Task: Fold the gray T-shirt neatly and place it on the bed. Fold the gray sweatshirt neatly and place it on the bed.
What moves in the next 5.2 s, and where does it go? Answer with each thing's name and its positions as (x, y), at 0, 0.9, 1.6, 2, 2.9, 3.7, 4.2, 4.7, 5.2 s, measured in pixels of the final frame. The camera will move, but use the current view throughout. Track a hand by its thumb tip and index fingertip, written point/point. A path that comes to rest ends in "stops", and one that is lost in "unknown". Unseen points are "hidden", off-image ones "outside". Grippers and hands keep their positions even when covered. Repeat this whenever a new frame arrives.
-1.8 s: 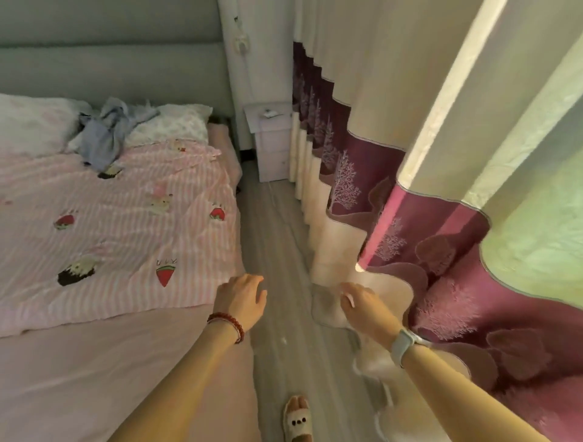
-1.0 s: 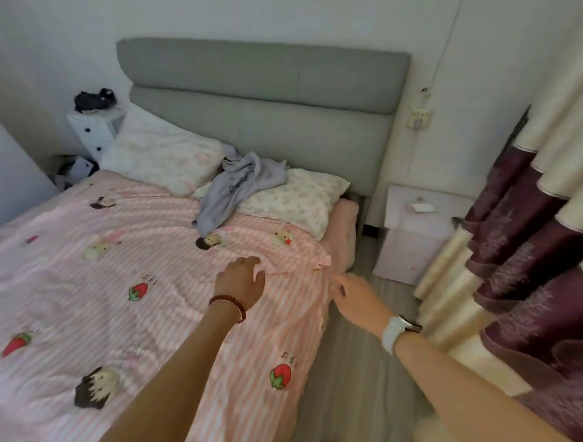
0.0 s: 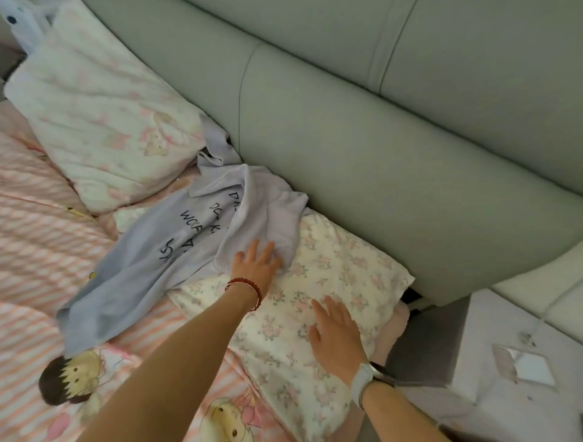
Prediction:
gray sweatshirt with black lettering: (205, 232) (116, 377) outside outside outside outside outside outside outside
right hand: (311, 321)/(312, 294) outside unknown

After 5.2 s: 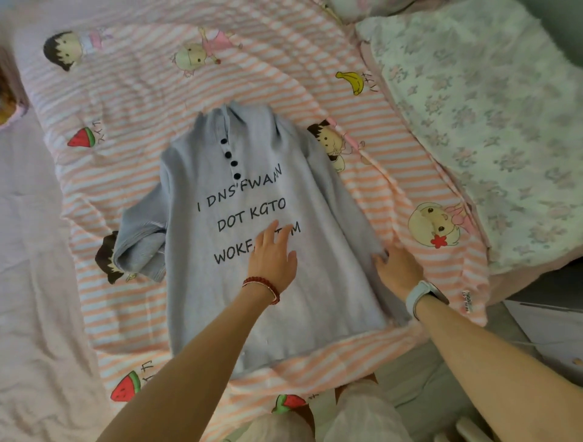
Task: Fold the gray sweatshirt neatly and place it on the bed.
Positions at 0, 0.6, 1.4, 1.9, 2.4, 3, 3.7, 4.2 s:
gray sweatshirt with black lettering: (260, 242) (273, 187) (285, 180) (262, 210) (246, 239) (238, 241) (242, 236) (243, 243)
left hand: (292, 248)/(287, 222) (356, 138)/(355, 113) (372, 122)/(367, 108) (185, 145)/(213, 165) (220, 289)/(216, 296) (76, 252)/(77, 251) (115, 247)/(115, 250) (148, 251)/(151, 243)
right hand: (376, 252)/(382, 246) (529, 109)/(528, 96) (546, 116)/(538, 126) (282, 176)/(280, 177) (248, 286)/(243, 264) (222, 264)/(221, 252) (226, 259)/(225, 251) (234, 232)/(238, 236)

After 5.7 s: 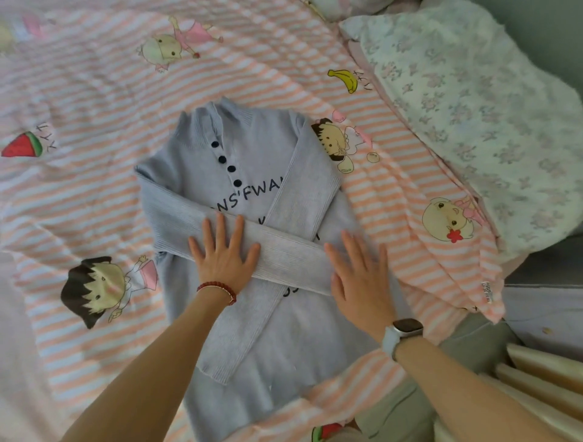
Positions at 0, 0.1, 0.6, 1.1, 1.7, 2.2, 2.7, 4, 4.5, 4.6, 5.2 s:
gray sweatshirt with black lettering: (269, 260) (271, 255) (259, 230) (255, 221) (272, 272) (281, 284) (278, 271) (265, 265) (270, 264) (269, 262) (263, 265)
left hand: (256, 243)/(236, 213) (257, 240)/(238, 211) (217, 178)/(203, 154) (178, 137)/(166, 148) (208, 252)/(213, 246) (216, 231)/(206, 210) (186, 216)/(171, 211) (213, 318)/(206, 323) (272, 266)/(251, 236) (273, 266)/(252, 234) (303, 268)/(287, 233)
right hand: (337, 275)/(331, 250) (316, 278)/(311, 255) (267, 173)/(259, 151) (259, 112)/(268, 113) (328, 208)/(321, 203) (296, 195)/(289, 179) (305, 170)/(305, 154) (346, 252)/(345, 251) (324, 227)/(329, 199) (336, 222)/(353, 194) (328, 237)/(324, 211)

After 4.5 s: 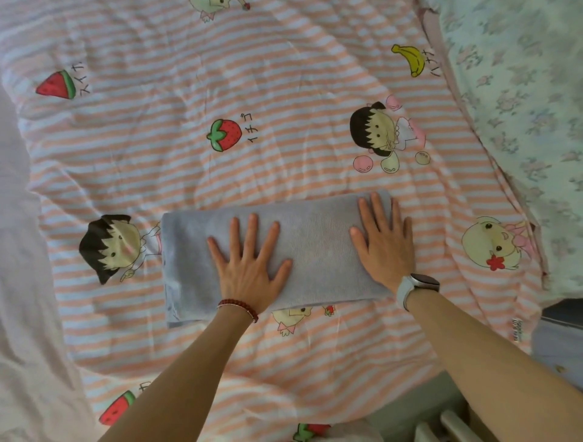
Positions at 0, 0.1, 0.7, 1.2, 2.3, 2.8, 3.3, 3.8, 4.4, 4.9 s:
gray sweatshirt with black lettering: (287, 255) (286, 254) (280, 258) (218, 263) (218, 254) (214, 259) outside outside outside outside
left hand: (288, 259)/(273, 223) (290, 259)/(274, 221) (321, 266)/(310, 227) (138, 268)/(148, 265) (165, 274)/(153, 249) (160, 239)/(169, 242) outside outside outside unknown
right hand: (351, 228)/(363, 198) (366, 225)/(391, 197) (355, 244)/(358, 215) (177, 268)/(172, 225) (201, 260)/(199, 228) (243, 241)/(258, 221) (209, 413)/(216, 375) outside outside outside

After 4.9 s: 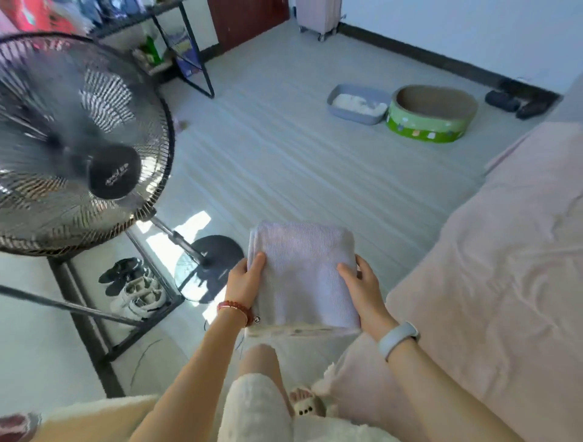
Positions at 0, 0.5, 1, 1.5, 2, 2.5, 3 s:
gray sweatshirt with black lettering: (302, 277) (366, 174) (500, 152) outside outside outside outside
left hand: (262, 251)/(266, 259) (348, 144)/(346, 155) (500, 120)/(490, 126) outside outside outside outside
right hand: (338, 264)/(339, 255) (399, 176)/(407, 170) (532, 164)/(541, 173) outside outside outside outside

